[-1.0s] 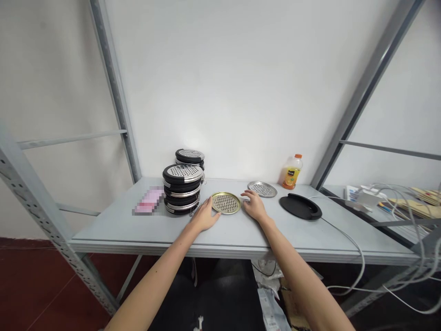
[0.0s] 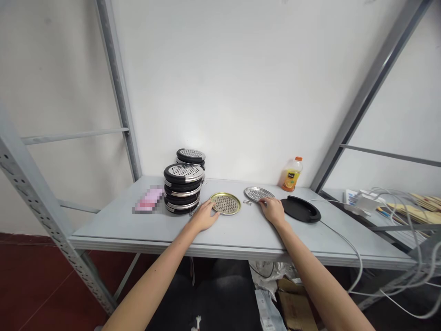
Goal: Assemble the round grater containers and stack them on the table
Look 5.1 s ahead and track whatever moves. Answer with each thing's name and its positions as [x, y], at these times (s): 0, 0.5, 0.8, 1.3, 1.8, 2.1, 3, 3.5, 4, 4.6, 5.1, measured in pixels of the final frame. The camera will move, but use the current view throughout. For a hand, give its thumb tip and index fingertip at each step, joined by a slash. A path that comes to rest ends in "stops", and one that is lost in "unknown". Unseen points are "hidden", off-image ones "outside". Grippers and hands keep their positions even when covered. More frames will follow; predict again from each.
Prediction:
round silver perforated lid: [259, 195] [249, 180] [234, 188] [228, 191] [226, 194] [225, 193] [225, 197] [225, 200] stops
left hand: [218, 213]/[218, 205] [218, 211]/[214, 197] [219, 211]/[209, 189] [220, 212]/[210, 188] [216, 208]/[211, 190] [214, 208]/[209, 187] [218, 211]/[212, 194] [221, 214]/[215, 201] unknown
right hand: [261, 202]/[259, 202] [261, 178]/[259, 179] [251, 181]/[247, 182] [244, 187]/[242, 187] [242, 189]/[239, 186] [239, 193]/[237, 186] [234, 196]/[236, 188] [234, 196]/[234, 194] [232, 197]/[233, 201] stops

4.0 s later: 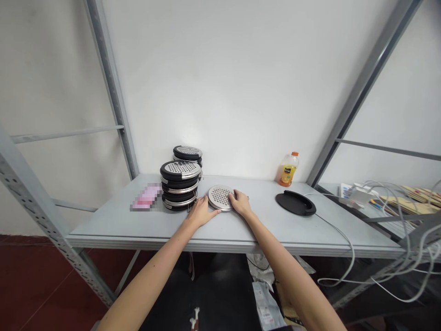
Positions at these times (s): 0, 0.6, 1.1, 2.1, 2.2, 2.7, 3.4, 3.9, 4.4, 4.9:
right hand: [230, 193]/[231, 197] [229, 194]/[230, 196] [229, 194]/[230, 195] [229, 195]/[230, 198] [230, 195]/[230, 198] [229, 195]/[231, 199] [229, 195]/[229, 193] [230, 193]/[229, 193] [239, 193]/[230, 186] [232, 196]/[230, 187]

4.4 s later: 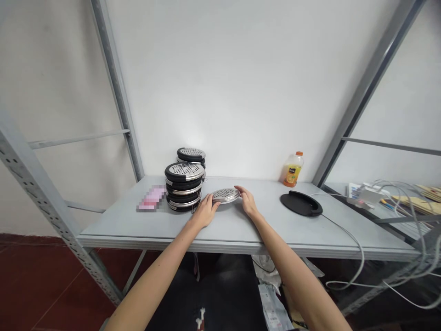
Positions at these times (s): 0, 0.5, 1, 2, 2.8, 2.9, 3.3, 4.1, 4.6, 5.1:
round gold tin tray with white underside: hidden hidden hidden [229, 192] [227, 200] [229, 198] [227, 191] [227, 182] hidden hidden
round silver perforated lid: [226, 195] [227, 194] [226, 195] [230, 188] [227, 196] [229, 195] [227, 187] [228, 173] [224, 192] [224, 197]
left hand: [218, 201]/[216, 194] [218, 201]/[215, 195] [217, 204]/[218, 195] [217, 203]/[212, 191] [216, 202]/[220, 195] [217, 202]/[221, 194] [214, 197]/[215, 190] [215, 200]/[208, 186] [215, 202]/[216, 191] [217, 204]/[221, 195]
right hand: [242, 194]/[234, 187] [236, 197]/[234, 188] [236, 197]/[234, 187] [232, 194]/[241, 194] [227, 199]/[233, 187] [228, 199]/[238, 182] [232, 193]/[237, 182] [237, 189]/[240, 187] [237, 197]/[236, 195] [228, 205]/[232, 201]

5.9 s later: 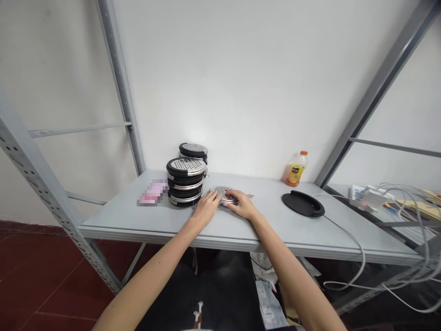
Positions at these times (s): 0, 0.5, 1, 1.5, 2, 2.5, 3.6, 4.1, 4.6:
right hand: [225, 204]/[225, 194] [224, 208]/[224, 196] [224, 206]/[225, 195] [228, 198]/[228, 192] [228, 198]/[227, 191] [228, 198]/[227, 192] [233, 193]/[238, 183] [242, 187]/[239, 191] [242, 186]/[242, 195]

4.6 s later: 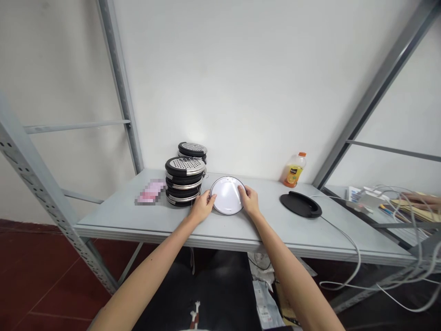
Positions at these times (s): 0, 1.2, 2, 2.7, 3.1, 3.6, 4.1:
round gold tin tray with white underside: [227, 195] [232, 187] hidden hidden hidden hidden hidden
round silver perforated lid: hidden [235, 181] [223, 192] stops
round black plastic holder: [300, 205] [300, 205] [300, 205] [300, 205] [300, 205] [293, 197] [251, 178]
left hand: [216, 195]/[214, 198] [218, 200]/[215, 186] [219, 204]/[218, 211] [221, 205]/[223, 201] [227, 214]/[225, 198] [229, 207]/[225, 198] [227, 190]/[220, 171]
right hand: [240, 186]/[240, 195] [241, 186]/[240, 182] [226, 203]/[219, 196] [228, 199]/[224, 195] [287, 199]/[280, 190] [296, 205]/[292, 206] [271, 193]/[265, 188]

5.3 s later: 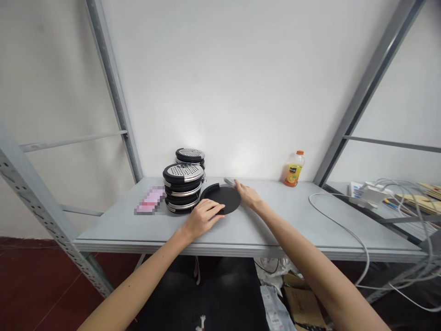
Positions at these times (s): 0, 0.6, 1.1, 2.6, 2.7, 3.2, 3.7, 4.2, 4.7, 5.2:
round silver perforated lid: [231, 183] [233, 190] [237, 195] [226, 196] [226, 196] [226, 197] [226, 198] [226, 199] [225, 198] [220, 183]
left hand: [223, 216]/[227, 207] [222, 210]/[222, 197] [223, 210]/[220, 193] [220, 209]/[221, 191] [220, 208]/[220, 191] [218, 203]/[213, 189] [224, 212]/[214, 191] [224, 213]/[220, 197] [225, 212]/[226, 198] [213, 194]/[217, 192]
right hand: [235, 190]/[232, 181] [247, 200]/[237, 190] [247, 206]/[236, 200] [233, 192]/[233, 187] [234, 192]/[232, 188] [236, 195]/[235, 194] [239, 196]/[234, 196] [237, 195]/[234, 197] [242, 192]/[236, 187] [232, 197]/[233, 184]

